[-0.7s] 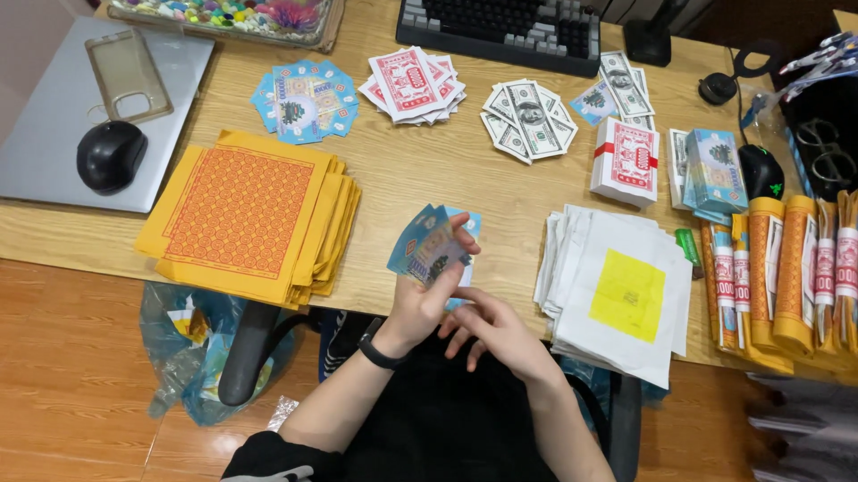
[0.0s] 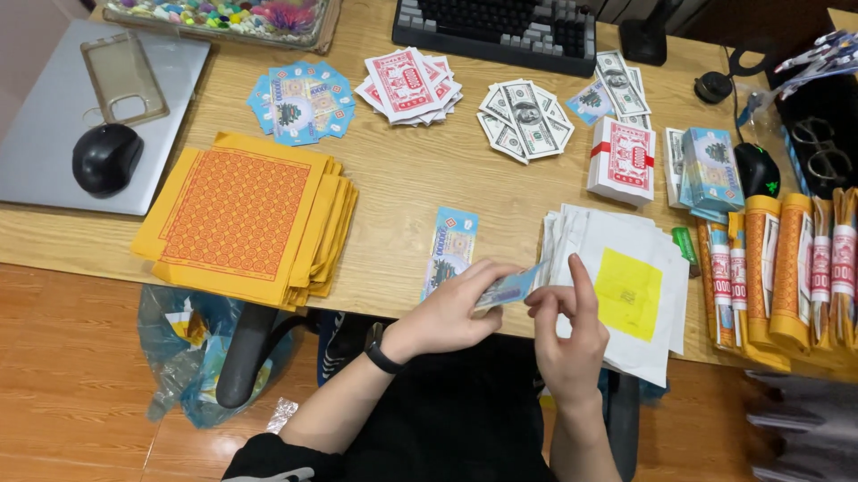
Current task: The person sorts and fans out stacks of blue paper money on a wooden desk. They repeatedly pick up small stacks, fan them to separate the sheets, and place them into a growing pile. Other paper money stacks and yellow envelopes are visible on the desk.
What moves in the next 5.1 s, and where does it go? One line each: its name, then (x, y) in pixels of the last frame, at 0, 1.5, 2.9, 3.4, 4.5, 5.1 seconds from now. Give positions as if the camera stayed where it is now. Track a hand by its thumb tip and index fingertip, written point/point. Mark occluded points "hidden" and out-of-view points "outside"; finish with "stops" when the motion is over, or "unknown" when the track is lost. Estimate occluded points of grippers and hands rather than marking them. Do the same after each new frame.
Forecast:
bunch of blue paper money: (507, 288) (316, 75) (296, 96) stops
bunch of blue paper money: (450, 252) (450, 252) (517, 283) (516, 260) (499, 263) (484, 241)
left hand: (492, 312)/(523, 274) (303, 72)/(300, 70) (504, 275)/(501, 249) (490, 255)/(482, 255) (495, 277)/(512, 259) (469, 265)/(493, 229)
right hand: (546, 298)/(558, 261) (526, 269)/(523, 248) (514, 270)/(510, 271) (524, 256)/(528, 253) (510, 259)/(519, 219) (519, 268)/(531, 233)

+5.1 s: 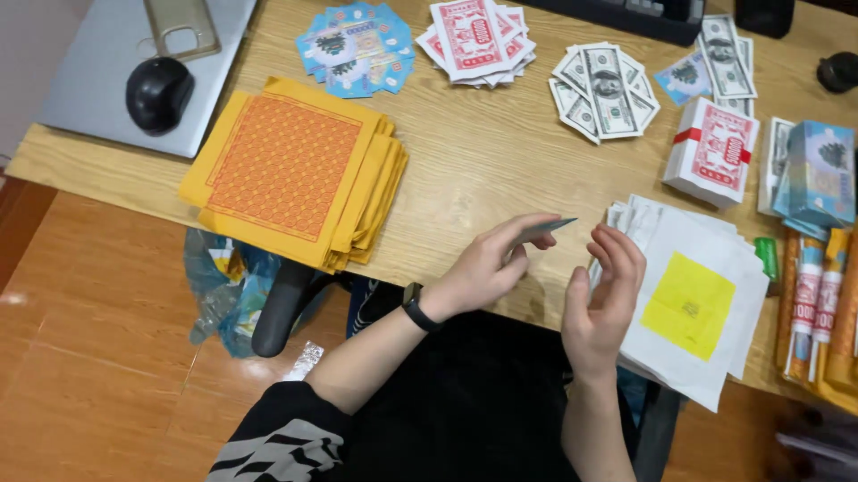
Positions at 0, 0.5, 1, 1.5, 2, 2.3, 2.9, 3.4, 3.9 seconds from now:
bunch of blue paper money: (543, 230) (378, 40) (348, 64) (352, 52) stops
yellow paper sheet with red pattern: (286, 167) (286, 167) (286, 167) (286, 167) (286, 167) (286, 167) (286, 167) (286, 167) (276, 151)
left hand: (522, 255)/(557, 220) (357, 8)/outside (331, 27)/(306, 24) (392, 157)/(383, 123) (372, 196)/(366, 170) (370, 193)/(363, 164) (360, 170)/(348, 151) (349, 197)/(336, 143) (311, 165)/(302, 115)
right hand: (580, 267)/(603, 231) (573, 264)/(586, 235) (577, 267)/(586, 238) (568, 272)/(577, 239) (608, 282)/(602, 258) (790, 244)/(786, 227) (612, 231)/(603, 219) (504, 262)/(492, 244) (443, 233)/(427, 223)

